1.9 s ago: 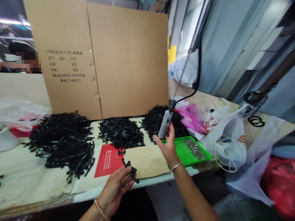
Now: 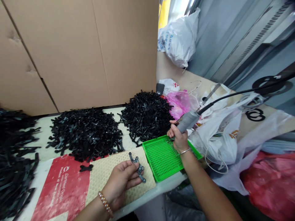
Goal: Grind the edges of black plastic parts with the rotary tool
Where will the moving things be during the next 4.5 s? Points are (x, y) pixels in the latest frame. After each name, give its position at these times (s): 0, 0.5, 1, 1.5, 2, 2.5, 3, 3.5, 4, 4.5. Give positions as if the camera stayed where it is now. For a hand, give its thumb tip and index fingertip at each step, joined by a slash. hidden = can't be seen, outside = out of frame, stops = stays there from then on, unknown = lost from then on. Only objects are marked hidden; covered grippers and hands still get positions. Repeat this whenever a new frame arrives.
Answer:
grey corded rotary tool: (186, 123) (184, 123) (193, 122) (177, 147) (174, 149) (172, 148) (173, 148) (167, 151) (171, 149) (170, 151)
right hand: (172, 125)/(171, 122) (171, 125)/(170, 123) (176, 123)/(176, 121) (153, 154)/(150, 146) (150, 154)/(148, 145) (149, 153)/(148, 146) (149, 154)/(148, 147) (144, 157)/(143, 151) stops

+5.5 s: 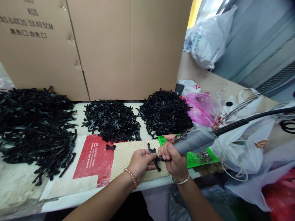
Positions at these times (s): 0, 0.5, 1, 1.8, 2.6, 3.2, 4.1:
grey corded rotary tool: (191, 141) (187, 143) (177, 137) (204, 120) (201, 120) (201, 130) (190, 135)
left hand: (158, 153)/(155, 156) (160, 153)/(155, 156) (159, 154)/(154, 158) (160, 161)/(157, 156) (159, 160)/(159, 154) stops
right hand: (168, 143)/(166, 139) (164, 145)/(162, 140) (160, 149)/(156, 147) (190, 120)/(189, 118) (186, 121)/(186, 122) (178, 132)/(175, 127) (168, 136)/(166, 133)

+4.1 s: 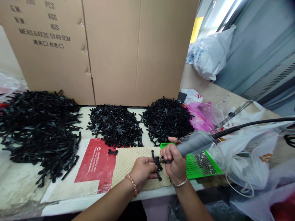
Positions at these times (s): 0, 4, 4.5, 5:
grey corded rotary tool: (193, 144) hidden (141, 131) (141, 131)
black plastic linkage assembly: (157, 165) outside stops
left hand: (159, 169)/(160, 163) outside (61, 148)/(67, 143) (73, 150)/(74, 147)

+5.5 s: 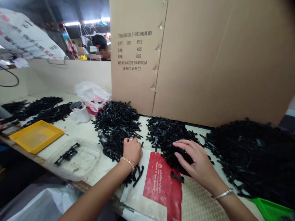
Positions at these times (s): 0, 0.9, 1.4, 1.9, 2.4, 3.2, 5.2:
short black forked plastic piece: (177, 177) (177, 177) (177, 177) (177, 177) (177, 177) (175, 177) outside
flat black plastic link: hidden (136, 146) (167, 192) (182, 205) (187, 208) (146, 175) outside
long black plastic link: hidden hidden hidden (206, 205) outside (156, 189) outside
left hand: (140, 148)/(140, 149) (146, 147)/(140, 141) (177, 210)/(168, 196) outside/(185, 198) outside/(198, 218) (151, 179)/(152, 189) outside
right hand: (178, 153)/(173, 146) (224, 164)/(218, 161) (225, 160)/(223, 158) (213, 205)/(202, 179) outside/(194, 215) (182, 189)/(175, 180) outside

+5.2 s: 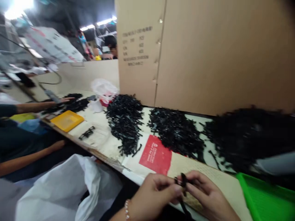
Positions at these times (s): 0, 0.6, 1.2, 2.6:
short black forked plastic piece: (183, 180) (165, 177) (160, 173) (161, 167)
flat black plastic link: (177, 184) (162, 182) (158, 178) (158, 172)
long black plastic link: (184, 206) (160, 209) (157, 204) (160, 194)
left hand: (185, 188)/(187, 197) (162, 190)/(166, 206) (161, 184)/(163, 198) (162, 177)/(164, 189)
right hand: (188, 185)/(187, 183) (169, 178)/(169, 172) (164, 173)/(165, 169) (163, 171)/(163, 161)

